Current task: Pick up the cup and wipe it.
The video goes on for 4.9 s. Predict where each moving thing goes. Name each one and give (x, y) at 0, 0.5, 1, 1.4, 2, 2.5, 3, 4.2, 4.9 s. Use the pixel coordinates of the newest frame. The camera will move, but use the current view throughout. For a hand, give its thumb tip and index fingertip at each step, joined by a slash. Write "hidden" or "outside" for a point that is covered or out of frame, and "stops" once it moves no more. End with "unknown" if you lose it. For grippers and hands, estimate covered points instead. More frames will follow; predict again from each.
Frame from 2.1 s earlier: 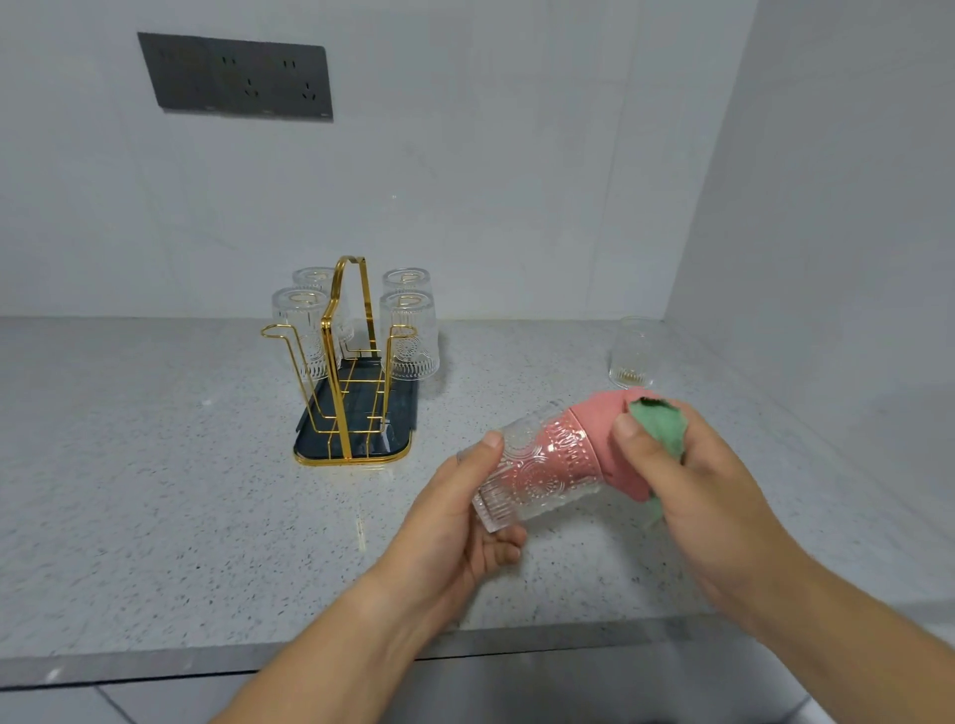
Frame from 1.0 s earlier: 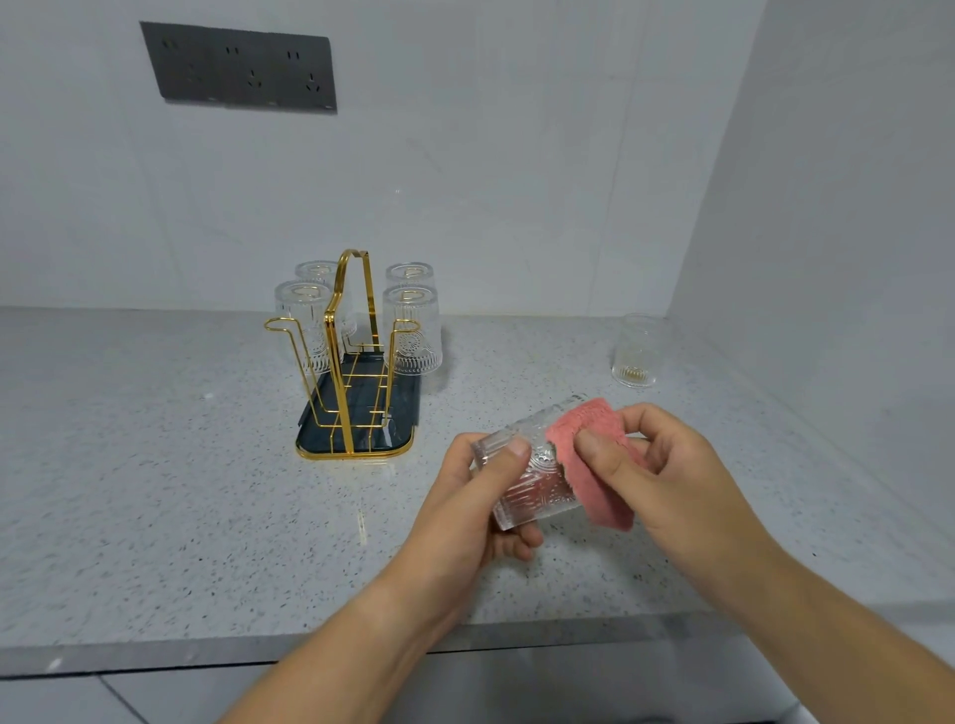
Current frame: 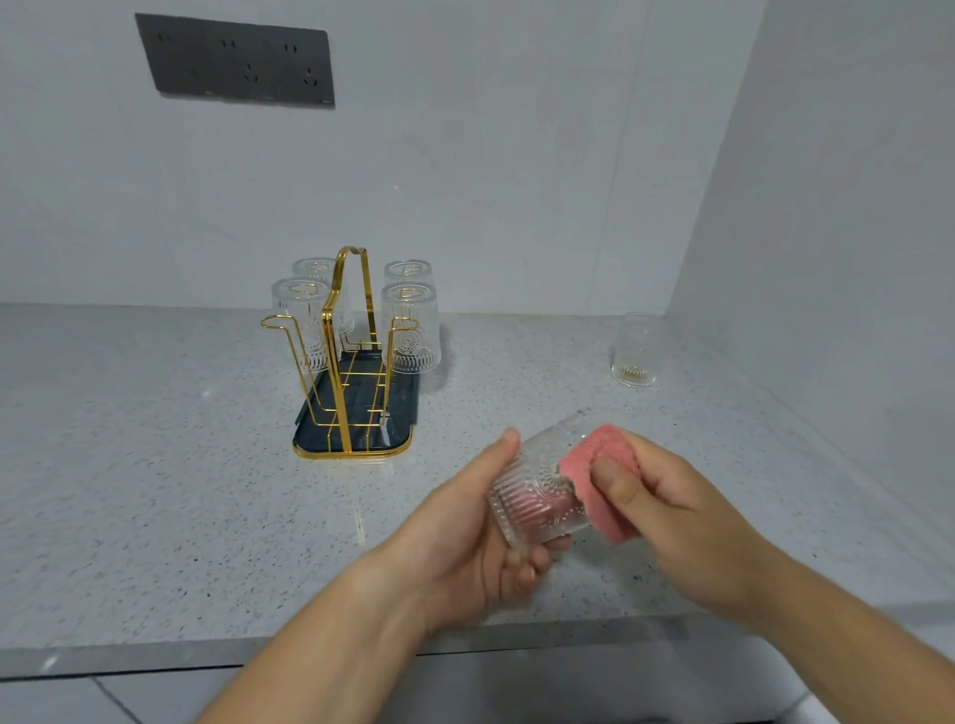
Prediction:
clear patterned glass cup: (546, 484) (548, 470) (555, 479) (564, 471) (562, 478) (556, 493) (551, 486) (496, 428) (516, 426)
pink and green cloth: (597, 481) (602, 475) (606, 491) (638, 475) (627, 478) (623, 490) (639, 460) (563, 474) (600, 471)
left hand: (533, 429)/(586, 502) (537, 414)/(571, 492) (542, 419)/(578, 502) (591, 469)/(560, 455) (576, 457)/(562, 472) (585, 505)/(549, 477) (514, 444)/(579, 504) (537, 419)/(521, 395) (550, 419)/(541, 396)
right hand: (590, 455)/(583, 505) (590, 459)/(590, 508) (592, 475)/(588, 519) (623, 424)/(574, 446) (619, 448)/(581, 476) (616, 455)/(567, 469) (648, 430)/(623, 458) (567, 432)/(526, 416) (606, 419)/(567, 423)

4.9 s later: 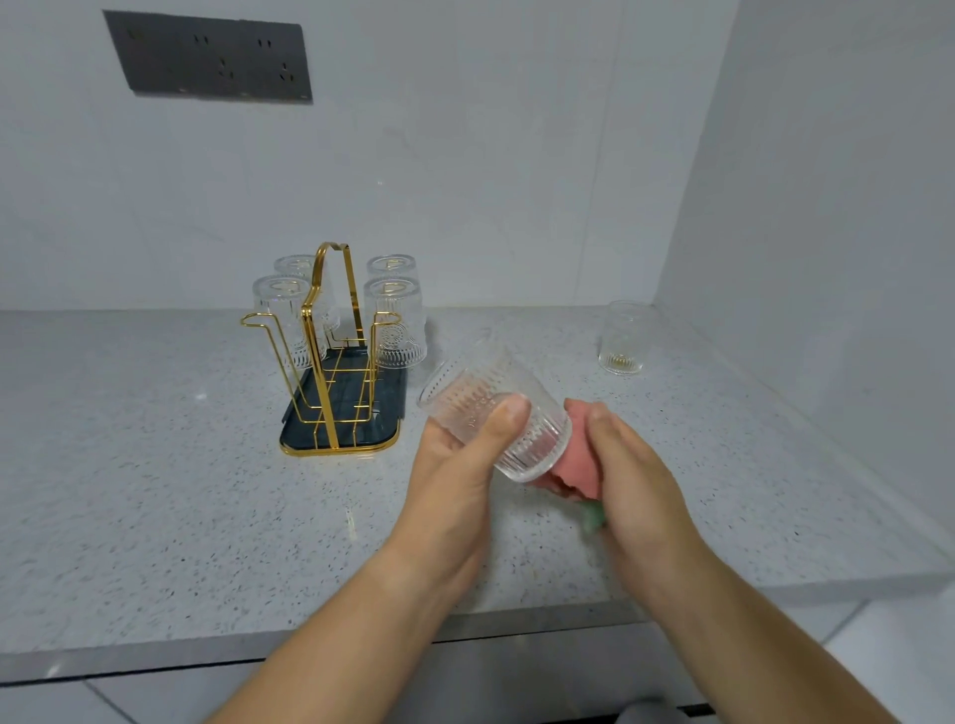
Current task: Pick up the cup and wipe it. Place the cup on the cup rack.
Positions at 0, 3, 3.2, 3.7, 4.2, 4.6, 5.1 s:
clear patterned glass cup: (495, 415) (517, 447) (512, 451) (491, 404) (399, 295) (255, 183) (215, 256)
pink and green cloth: (577, 455) (613, 437) (629, 464) (653, 478) stops
left hand: (528, 406)/(521, 385) (559, 463)/(539, 433) (556, 465)/(529, 433) (529, 434)/(506, 402) (376, 346)/(333, 275) (178, 190)/(141, 120) (217, 277)/(208, 234)
right hand: (586, 405)/(549, 411) (648, 395)/(592, 416) (635, 425)/(628, 490) (557, 410)/(500, 435) (452, 286)/(410, 297) (261, 122)/(296, 152) (177, 211)/(215, 185)

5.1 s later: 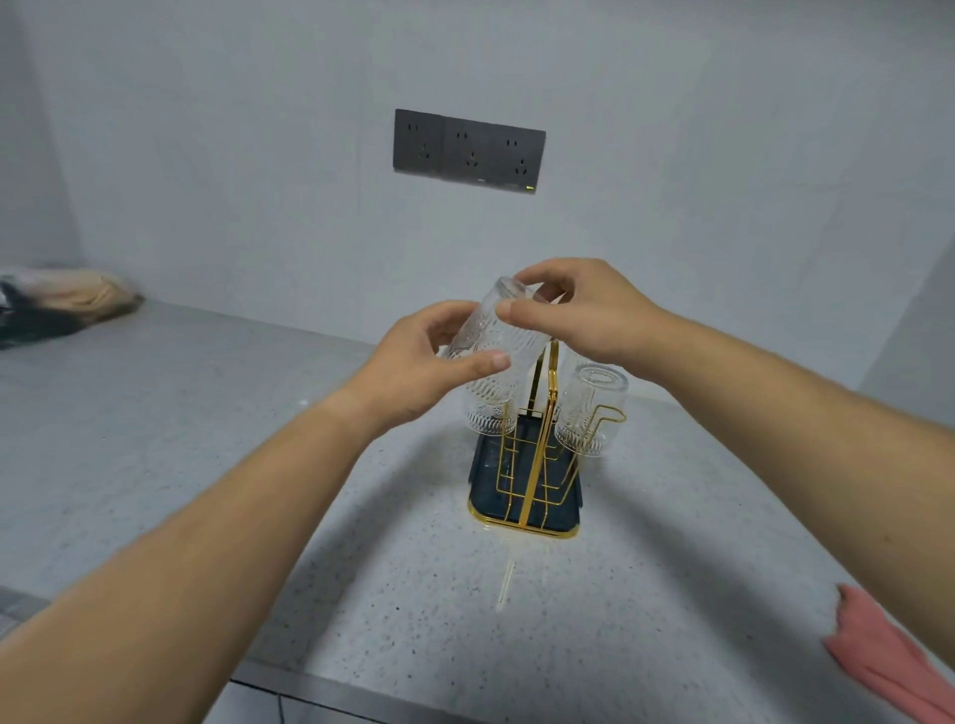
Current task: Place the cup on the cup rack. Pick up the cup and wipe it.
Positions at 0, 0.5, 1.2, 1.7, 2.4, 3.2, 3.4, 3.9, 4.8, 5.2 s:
clear patterned glass cup: (497, 336) (501, 368) (494, 413) (491, 427) (487, 426) stops
clear patterned glass cup: (843, 484) (843, 484) (843, 484) (843, 484) (843, 484) (843, 484) (843, 484) (834, 474) (799, 487) (747, 533)
pink and green cloth: (889, 654) (889, 654) (889, 654) (889, 654) (889, 654) (889, 654) (889, 654) (889, 654) (889, 654) (868, 644)
left hand: (508, 359)/(495, 315) (514, 383)/(488, 342) (500, 430)/(481, 388) (498, 448)/(482, 404) (500, 446)/(482, 401) (742, 448)/(737, 423) (778, 503)/(767, 486) (862, 478)/(784, 447) (788, 461)/(770, 467) (702, 490)/(770, 510)
right hand: (496, 299)/(509, 275) (488, 330)/(504, 302) (492, 390)/(499, 350) (484, 406)/(489, 367) (488, 401)/(494, 355) (891, 485)/(894, 480) (890, 509)/(920, 506) (826, 495)/(860, 464) (824, 505)/(822, 461) (854, 650)/(844, 590)

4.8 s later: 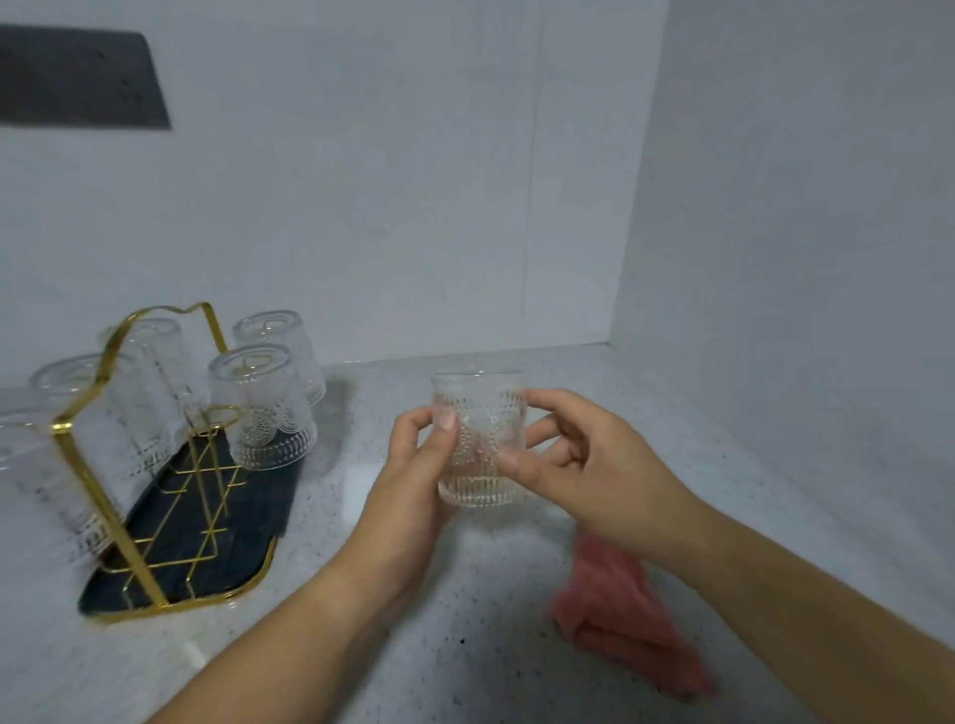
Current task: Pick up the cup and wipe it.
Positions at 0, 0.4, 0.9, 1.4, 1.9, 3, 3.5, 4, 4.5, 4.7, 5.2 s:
clear patterned glass cup: (480, 437) (412, 526) (420, 555) (384, 526) (418, 535) (415, 533) (400, 525) (401, 524) (388, 521) (410, 523) (391, 519)
pink and green cloth: (621, 615) (603, 581) (531, 478) (411, 481) (464, 466) (443, 455) (432, 510) (422, 559) (417, 567) (439, 537) (415, 575)
left hand: (457, 410)/(466, 417) (358, 484)/(435, 485) (398, 508)/(454, 502) (373, 492)/(425, 476) (381, 500)/(446, 480) (363, 489)/(445, 480) (367, 482)/(443, 474) (383, 491)/(428, 486) (389, 499)/(416, 493) (393, 498)/(429, 495) (384, 501)/(428, 489)
right hand: (495, 457)/(501, 397) (556, 622)/(569, 533) (532, 439)/(480, 448) (360, 526)/(378, 434) (446, 486)/(452, 411) (419, 481)/(442, 397) (401, 550)/(436, 440) (380, 622)/(423, 496) (373, 630)/(412, 505) (396, 587)/(438, 474) (370, 641)/(420, 506)

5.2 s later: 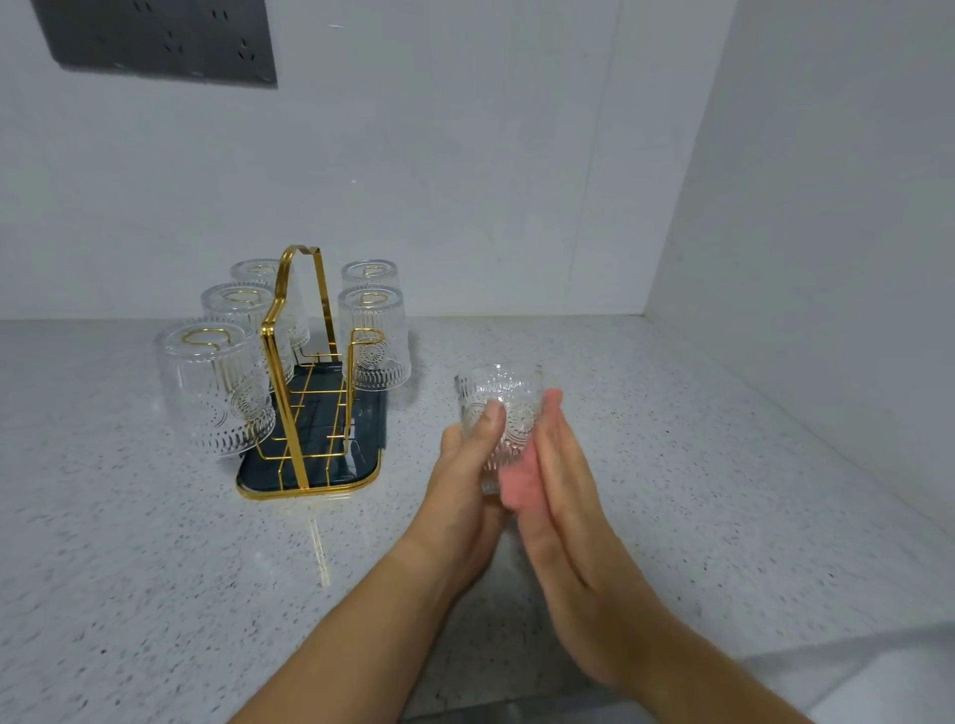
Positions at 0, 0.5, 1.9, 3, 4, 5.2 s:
clear patterned glass cup: (500, 427) (506, 428) (536, 444) (534, 518) (560, 514) (535, 539)
pink and green cloth: (524, 467) (543, 425) (591, 412) (556, 560) (551, 543) (523, 581)
left hand: (511, 404)/(517, 413) (477, 404)/(529, 404) (524, 427)/(529, 417) (531, 474)/(526, 489) (514, 445)/(579, 503) (503, 468)/(562, 561)
right hand: (522, 490)/(551, 404) (535, 436)/(550, 374) (594, 468)/(567, 400) (554, 648)/(497, 563) (562, 532)/(522, 562) (526, 646)/(483, 615)

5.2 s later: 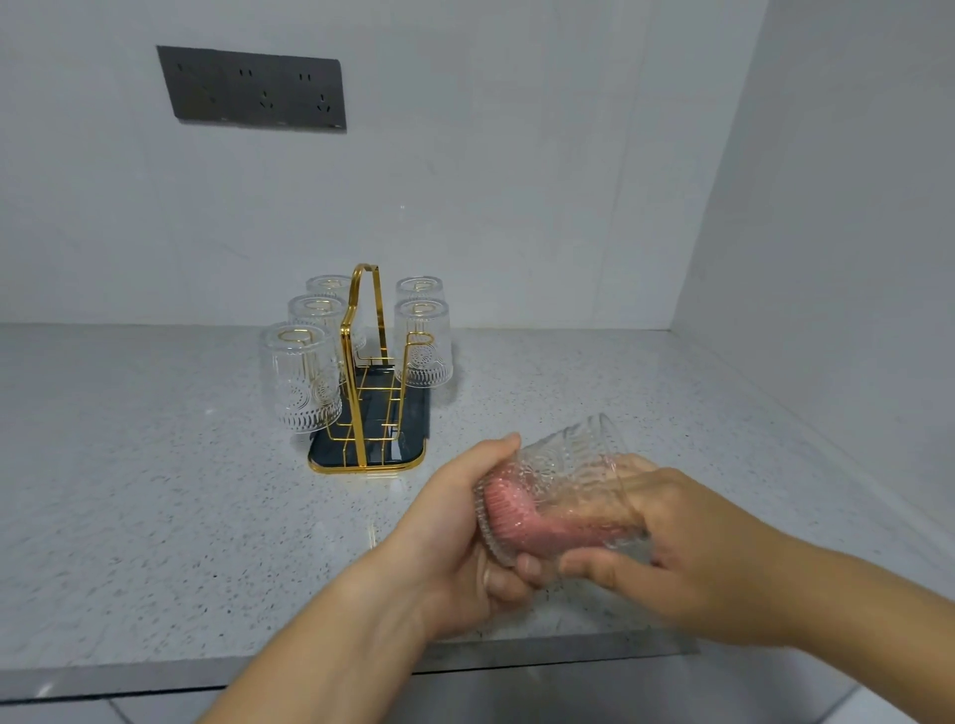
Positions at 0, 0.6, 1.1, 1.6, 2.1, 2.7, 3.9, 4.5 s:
clear patterned glass cup: (555, 490) (535, 466) (554, 475) (557, 465) (562, 469) (539, 466) (548, 446) (567, 464)
pink and green cloth: (545, 517) (591, 460) (576, 493) (583, 482) (599, 469) (613, 450) (608, 435) (623, 451)
left hand: (531, 436)/(575, 504) (512, 424)/(521, 453) (531, 424)/(576, 494) (538, 419)/(564, 491) (557, 444)/(573, 473) (521, 432)/(560, 451) (570, 454)/(532, 423) (589, 525)/(554, 431)
right hand: (546, 559)/(514, 542) (573, 494)/(548, 463) (562, 525)/(555, 497) (563, 510)/(554, 502) (590, 484)/(569, 490) (600, 468)/(619, 475) (610, 412)/(564, 431) (625, 424)/(574, 442)

